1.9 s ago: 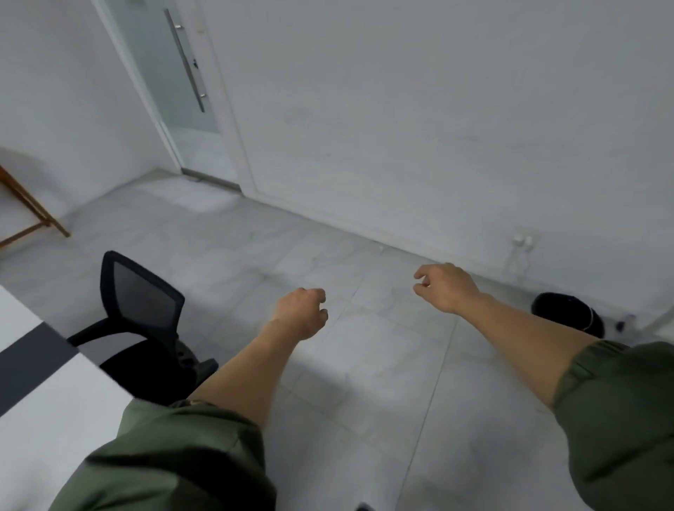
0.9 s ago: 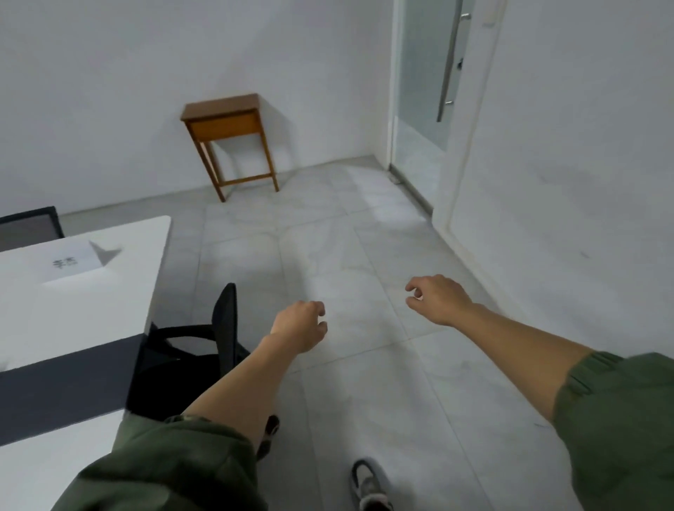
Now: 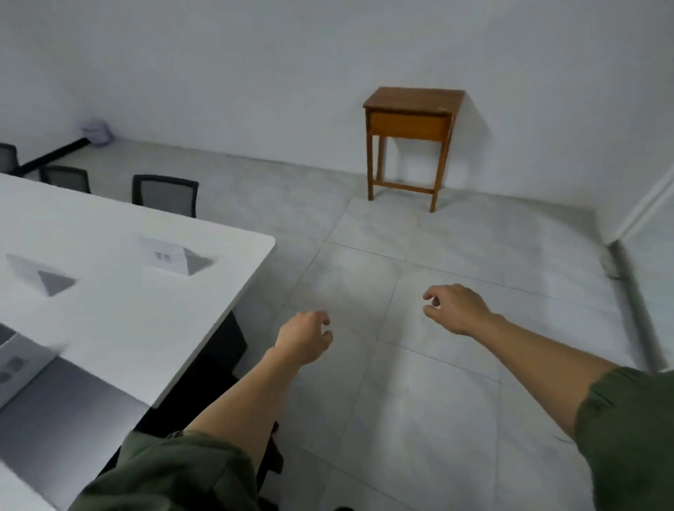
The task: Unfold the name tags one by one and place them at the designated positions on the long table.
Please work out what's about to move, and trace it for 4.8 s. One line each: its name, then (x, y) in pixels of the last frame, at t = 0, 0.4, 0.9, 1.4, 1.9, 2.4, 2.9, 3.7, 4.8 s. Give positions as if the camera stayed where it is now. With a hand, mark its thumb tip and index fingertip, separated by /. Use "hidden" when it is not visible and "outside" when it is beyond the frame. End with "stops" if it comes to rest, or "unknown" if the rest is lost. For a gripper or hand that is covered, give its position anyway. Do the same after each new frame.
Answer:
white folded name tag (李杰): (164, 256) (164, 256) (164, 256) (167, 253) (164, 264) (167, 265) (221, 276) (428, 385) hidden
left hand: (329, 328)/(327, 319) (243, 289)/(243, 288) (206, 253)/(201, 259) (189, 243)/(194, 252) (171, 262)/(183, 263) (166, 260)/(176, 257) (226, 272)/(221, 266) (495, 381)/(479, 385) unknown
right hand: (424, 305)/(425, 296) (313, 253)/(312, 249) (257, 219)/(255, 219) (223, 218)/(221, 220) (199, 237)/(192, 236) (201, 247)/(188, 244) (205, 253)/(197, 258) (340, 384)/(331, 402) unknown

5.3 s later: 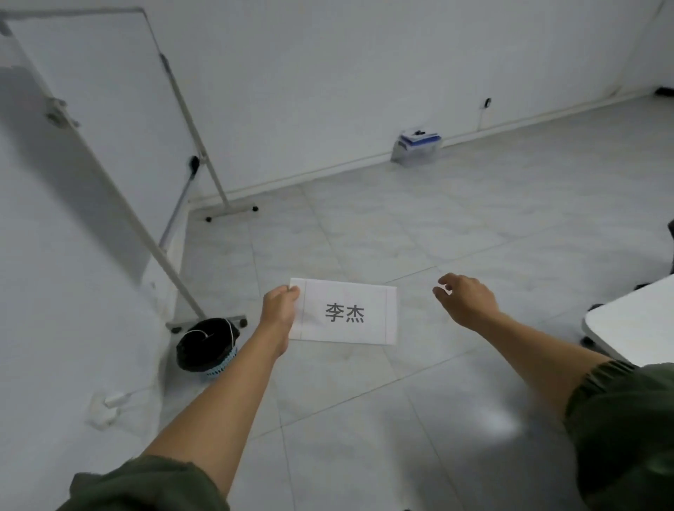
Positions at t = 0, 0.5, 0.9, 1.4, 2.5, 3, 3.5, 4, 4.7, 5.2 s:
white folded name tag (李杰): (343, 312) (378, 193) (418, 149) (487, 120) (628, 71) outside outside outside outside outside
left hand: (296, 292)/(299, 297) (351, 184)/(353, 184) (400, 145)/(399, 143) (470, 119)/(469, 118) (616, 73)/(616, 72) outside outside outside outside outside
right hand: (435, 287)/(440, 282) (447, 202)/(452, 202) (479, 170)/(486, 172) (544, 145)/(550, 149) outside outside outside outside outside outside

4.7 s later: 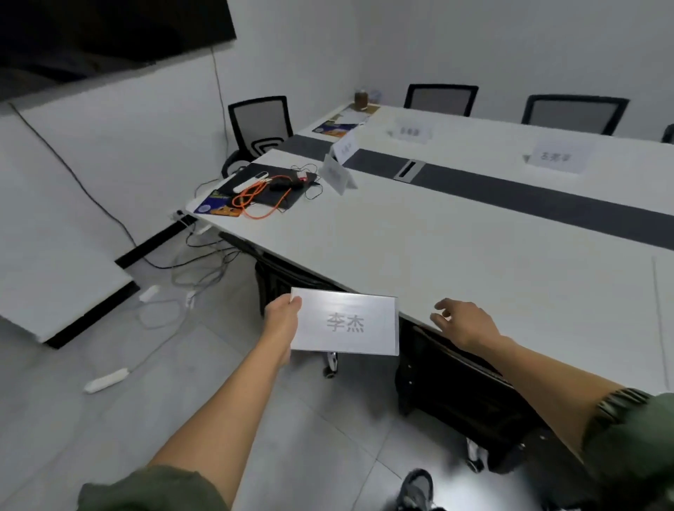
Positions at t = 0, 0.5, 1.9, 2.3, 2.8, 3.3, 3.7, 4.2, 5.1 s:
white folded name tag (李杰): (344, 322) (433, 260) (511, 255) (517, 245) (506, 252) (506, 251) (510, 238) stops
left hand: (297, 303)/(303, 305) (409, 231)/(413, 234) (483, 231)/(480, 231) (457, 253)/(448, 246) (456, 254)/(448, 247) (455, 255)/(447, 249) (452, 252)/(448, 249) (380, 222)/(377, 222) (262, 195)/(264, 195)
right hand: (432, 313)/(435, 306) (515, 275)/(520, 275) (535, 286)/(554, 284) (538, 236)/(558, 226) (515, 230)/(528, 231) (515, 229)/(530, 231) (519, 219)/(527, 211) (443, 227)/(446, 225) (339, 224)/(347, 222)

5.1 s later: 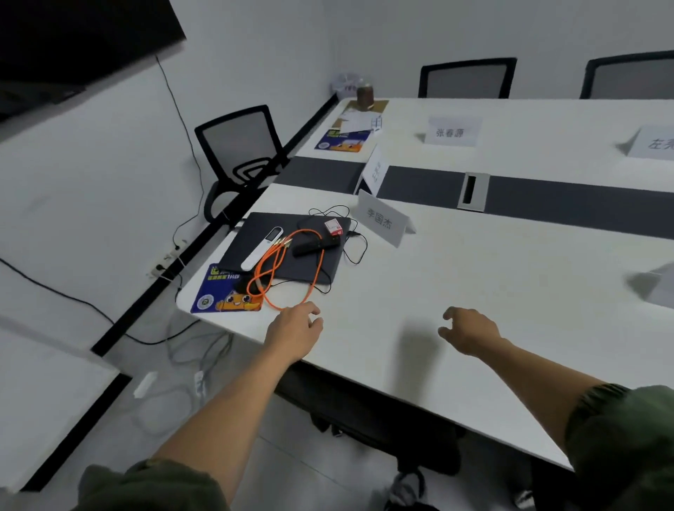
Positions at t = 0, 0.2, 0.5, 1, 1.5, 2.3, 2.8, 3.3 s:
white folded name tag (李国杰): (382, 219) (382, 219) (382, 219) (380, 223) (410, 249) (405, 249) stops
left hand: (319, 315)/(318, 308) (318, 282)/(318, 277) (334, 242)/(334, 239) (384, 214)/(391, 200) (422, 235)/(425, 235) (396, 238)/(394, 236) (384, 241)/(384, 229) (333, 320)/(336, 317)
right hand: (441, 326)/(446, 314) (431, 309)/(439, 299) (437, 291)/(448, 281) (457, 295)/(475, 287) (459, 299)/(478, 290) (459, 298)/(477, 290) (460, 298)/(478, 289) (408, 348)/(413, 345)

